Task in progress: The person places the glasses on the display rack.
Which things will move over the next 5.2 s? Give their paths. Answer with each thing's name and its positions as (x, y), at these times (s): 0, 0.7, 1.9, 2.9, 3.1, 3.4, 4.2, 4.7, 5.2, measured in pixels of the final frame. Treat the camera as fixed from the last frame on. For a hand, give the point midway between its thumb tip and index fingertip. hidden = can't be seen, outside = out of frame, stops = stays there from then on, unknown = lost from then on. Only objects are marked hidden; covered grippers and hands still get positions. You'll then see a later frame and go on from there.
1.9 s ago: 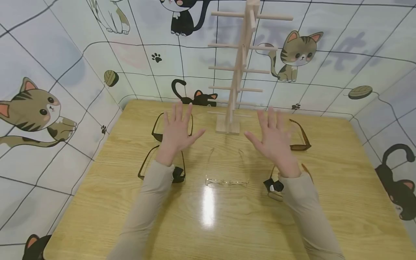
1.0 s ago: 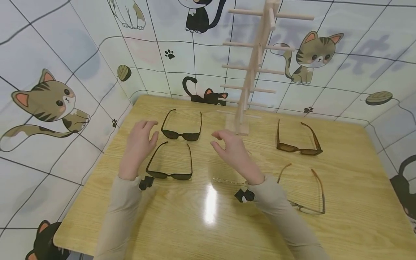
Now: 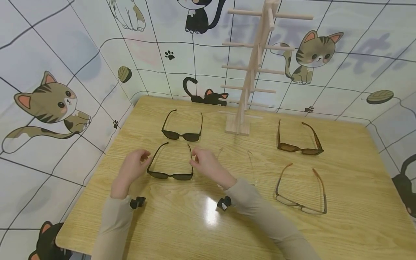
black sunglasses: (170, 176) (170, 175) (190, 166) (222, 157) (227, 155) (234, 151) (240, 135) (241, 131) (241, 130)
left hand: (153, 156) (155, 160) (172, 150) (203, 139) (208, 137) (215, 133) (221, 121) (224, 118) (224, 118)
right hand: (193, 159) (192, 161) (214, 149) (247, 143) (252, 143) (259, 139) (263, 126) (264, 122) (263, 123)

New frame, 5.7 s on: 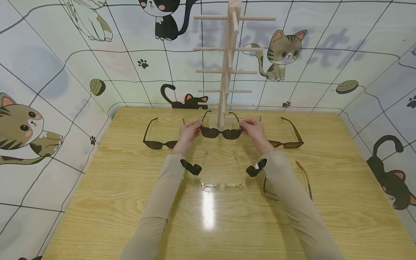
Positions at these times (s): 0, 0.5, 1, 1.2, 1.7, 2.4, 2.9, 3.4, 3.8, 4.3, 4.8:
left hand: (204, 121) (202, 121) (196, 122) (192, 122) (181, 123) (160, 128) (147, 132) (143, 138) stops
right hand: (242, 122) (247, 123) (250, 124) (248, 126) (237, 131) (211, 138) (194, 139) (189, 140) (188, 140) (186, 140) (184, 140)

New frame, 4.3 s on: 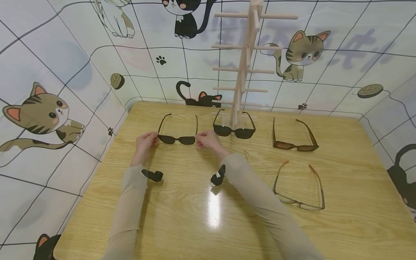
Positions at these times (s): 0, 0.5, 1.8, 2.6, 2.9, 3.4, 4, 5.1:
black sunglasses: (177, 139) (177, 139) (175, 136) (184, 135) (190, 136) (202, 139) (218, 139) (236, 122)
left hand: (160, 133) (160, 133) (155, 129) (162, 125) (168, 125) (181, 127) (197, 126) (216, 112)
right hand: (198, 137) (197, 137) (198, 132) (211, 132) (217, 135) (230, 139) (247, 140) (263, 122)

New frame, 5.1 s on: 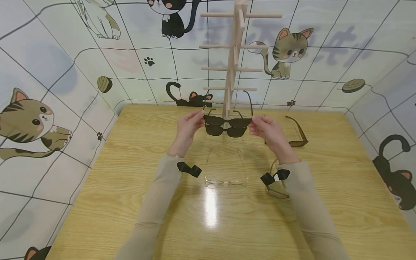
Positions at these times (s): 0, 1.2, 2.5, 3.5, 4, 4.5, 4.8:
left hand: (207, 111) (208, 111) (204, 115) (200, 134) (199, 148) (200, 165) (203, 172)
right hand: (253, 120) (252, 117) (255, 123) (252, 149) (252, 166) (251, 174) (251, 177)

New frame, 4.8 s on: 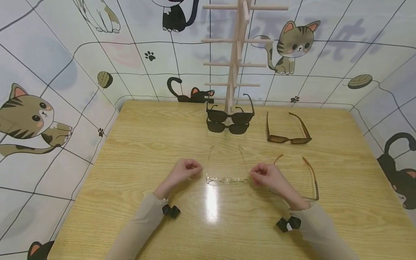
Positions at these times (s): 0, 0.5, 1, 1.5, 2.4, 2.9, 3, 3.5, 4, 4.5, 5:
thin gold-framed clear glasses: (228, 180) (228, 180) (228, 180) (228, 178) (226, 175) (228, 171) (229, 169) (233, 157) (234, 141) (234, 123) (233, 105)
left hand: (204, 170) (208, 175) (209, 177) (209, 176) (205, 170) (205, 167) (205, 166) (207, 154) (208, 138) (209, 120) (210, 104)
right hand: (253, 175) (252, 176) (251, 178) (252, 175) (251, 172) (256, 166) (257, 164) (263, 151) (265, 136) (266, 117) (260, 102)

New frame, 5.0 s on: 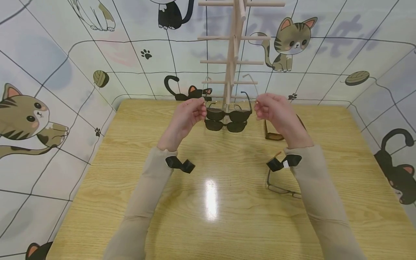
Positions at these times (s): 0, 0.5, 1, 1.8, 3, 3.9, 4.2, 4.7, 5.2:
left hand: (207, 103) (208, 98) (208, 98) (209, 98) (209, 113) (229, 131) (236, 137) (249, 149) (260, 160)
right hand: (258, 100) (255, 98) (253, 101) (253, 100) (264, 118) (284, 138) (292, 144) (305, 156) (318, 169)

